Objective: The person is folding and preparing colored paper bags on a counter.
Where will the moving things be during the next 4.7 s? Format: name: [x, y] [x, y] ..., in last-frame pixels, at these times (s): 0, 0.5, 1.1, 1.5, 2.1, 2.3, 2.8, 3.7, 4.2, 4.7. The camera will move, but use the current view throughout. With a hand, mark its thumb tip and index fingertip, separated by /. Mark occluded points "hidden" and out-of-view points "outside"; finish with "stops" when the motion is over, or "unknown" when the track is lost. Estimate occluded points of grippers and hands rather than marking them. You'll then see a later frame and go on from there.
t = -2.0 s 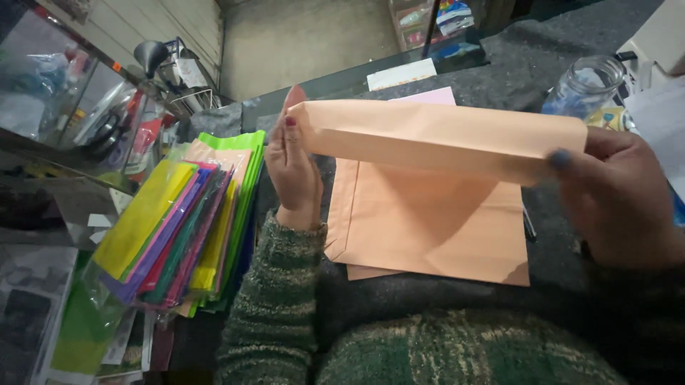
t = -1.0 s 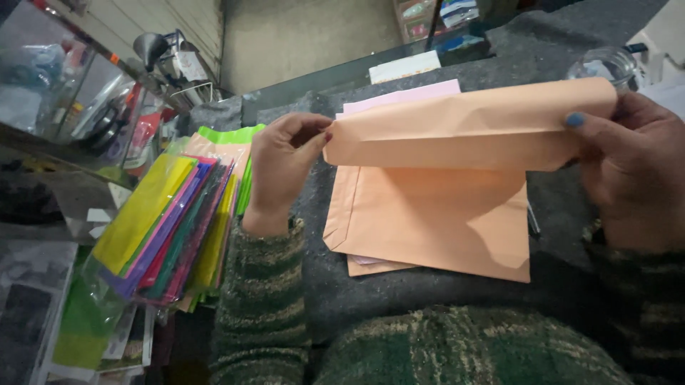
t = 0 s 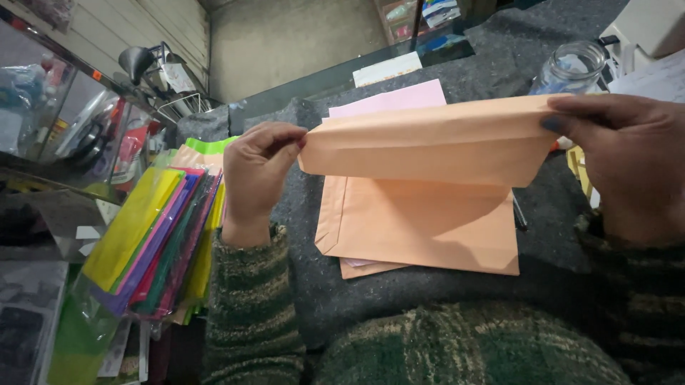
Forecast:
peach paper bag: [426, 142] [437, 143] [426, 139] [431, 145] [447, 134] [454, 139] [457, 159] [465, 177] [437, 162] [440, 171]
left hand: [298, 145]/[302, 133] [300, 145]/[308, 132] [294, 145]/[301, 131] [299, 147]/[309, 133] [324, 156]/[325, 145] [326, 156]/[322, 147] [325, 169]/[313, 176] [342, 183]/[339, 179] [348, 174]/[343, 172] [340, 176]/[337, 171]
right hand: [556, 116]/[554, 103] [558, 115]/[563, 100] [554, 124]/[553, 104] [559, 118]/[556, 117] [575, 107]/[580, 108] [586, 103]/[586, 101] [598, 100]/[597, 104] [591, 85]/[596, 85] [417, 153]/[411, 114] [386, 163]/[418, 142]

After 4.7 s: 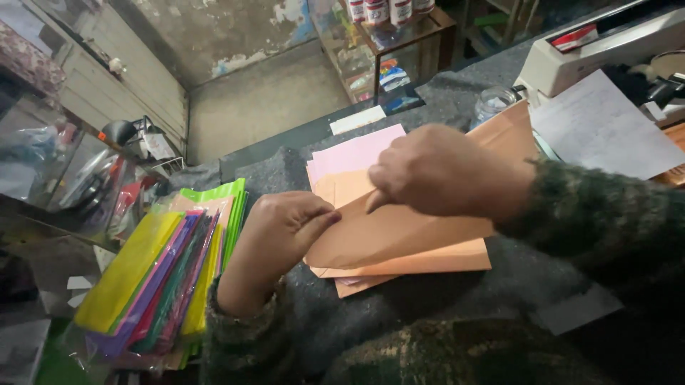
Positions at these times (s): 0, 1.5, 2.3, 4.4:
peach paper bag: [423, 209] [407, 208] [409, 207] [433, 220]
left hand: [334, 217]/[331, 213] [307, 261]/[294, 212] [294, 246]/[287, 231] [298, 270]/[294, 267]
right hand: [375, 204]/[401, 184] [510, 157]/[518, 138] [512, 156]/[517, 156] [532, 167]/[531, 147]

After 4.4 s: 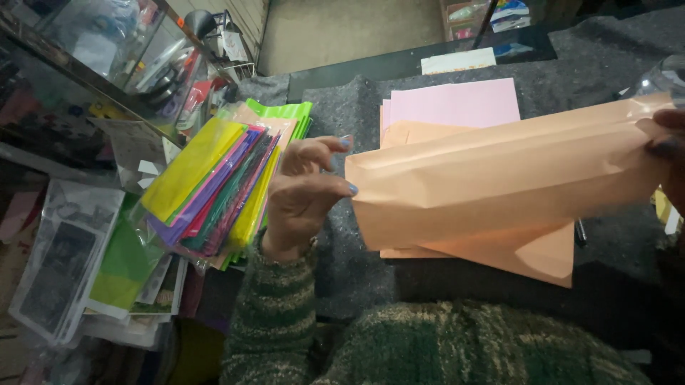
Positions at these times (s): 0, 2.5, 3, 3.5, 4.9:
peach paper bag: [503, 180] [478, 205] [461, 200] [457, 188] [447, 202]
left hand: [352, 198]/[350, 194] [331, 187]/[330, 189] [321, 188]/[318, 190] [317, 191]/[318, 191] [342, 251]/[325, 213]

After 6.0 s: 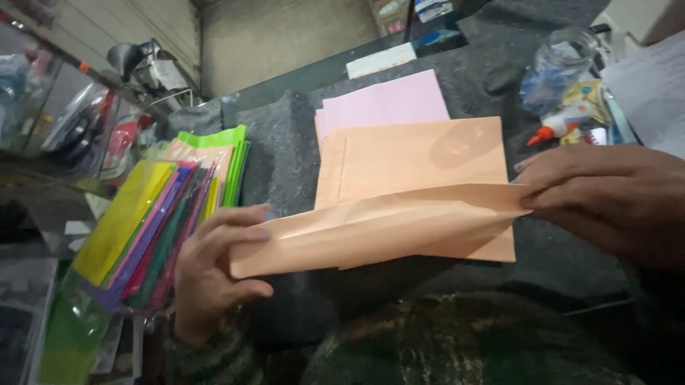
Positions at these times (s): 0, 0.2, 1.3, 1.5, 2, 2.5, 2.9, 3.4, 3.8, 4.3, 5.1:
peach paper bag: [380, 228] [381, 222] [386, 230] [385, 231] [394, 237] [395, 243] [398, 233] [405, 231] [417, 230] [420, 226] [419, 204]
left hand: [274, 288]/[264, 234] [273, 244]/[268, 211] [316, 235]/[300, 230] [317, 236]/[303, 231] [361, 238]/[334, 227] [359, 242]/[349, 237] [346, 276]/[332, 234] [318, 269]/[304, 245] [301, 270]/[292, 261] [306, 281]/[299, 274] [329, 264]/[272, 192]
right hand: [544, 217]/[540, 204] [542, 218]/[537, 203] [513, 220]/[506, 196] [507, 217]/[497, 198] [506, 228]/[498, 213] [505, 221]/[505, 205] [516, 212]/[520, 197] [534, 208]/[538, 194] [541, 203]/[548, 195] [487, 224]/[483, 193] [431, 220]/[439, 201]

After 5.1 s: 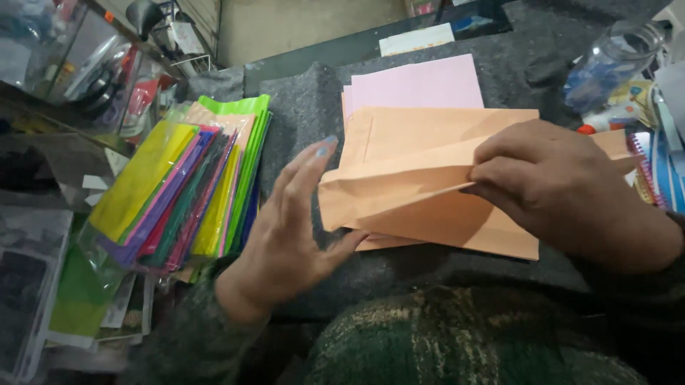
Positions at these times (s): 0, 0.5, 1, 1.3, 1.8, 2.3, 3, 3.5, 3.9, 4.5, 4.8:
peach paper bag: [466, 182] [508, 188] [512, 183] [516, 189] [522, 197] [532, 184] [529, 170] [480, 182] [463, 200] [463, 205] [460, 207]
left hand: [365, 233]/[325, 151] [396, 223]/[367, 165] [398, 213]/[355, 152] [403, 217]/[366, 149] [400, 214]/[383, 158] [384, 204]/[392, 172] [374, 191]/[382, 171] [367, 183]/[383, 175] [373, 194]/[390, 170] [367, 200]/[390, 173] [371, 195]/[388, 178]
right hand: [471, 202]/[482, 184] [413, 222]/[414, 205] [409, 218]/[398, 205] [402, 231]/[387, 214] [403, 217]/[404, 200] [398, 220]/[404, 215] [413, 197]/[414, 193] [414, 153]/[419, 139] [413, 142]/[411, 132] [419, 144]/[416, 141] [412, 153]/[409, 143]

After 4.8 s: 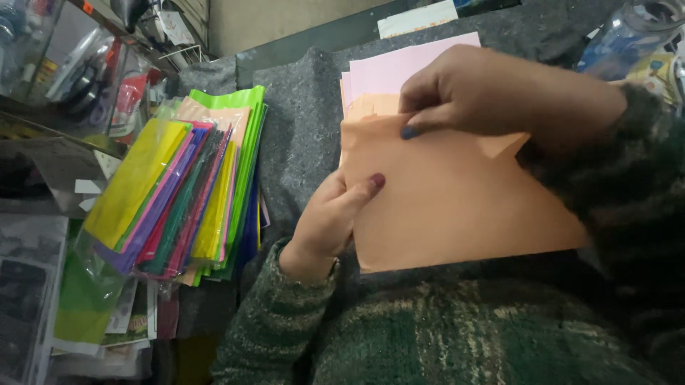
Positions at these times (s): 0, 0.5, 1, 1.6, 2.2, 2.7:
peach paper bag: [466, 187] [511, 120] [487, 130] [473, 133] [452, 141] [451, 139]
left hand: [373, 179]/[390, 160] [358, 171]/[367, 149] [356, 193]/[362, 175] [369, 182]/[374, 160] [341, 187]/[348, 172] [349, 193]/[354, 178]
right hand: [414, 133]/[410, 122] [412, 172]/[408, 159] [426, 168]/[435, 160] [455, 154]/[452, 145] [564, 163]/[568, 133] [559, 167]/[573, 152]

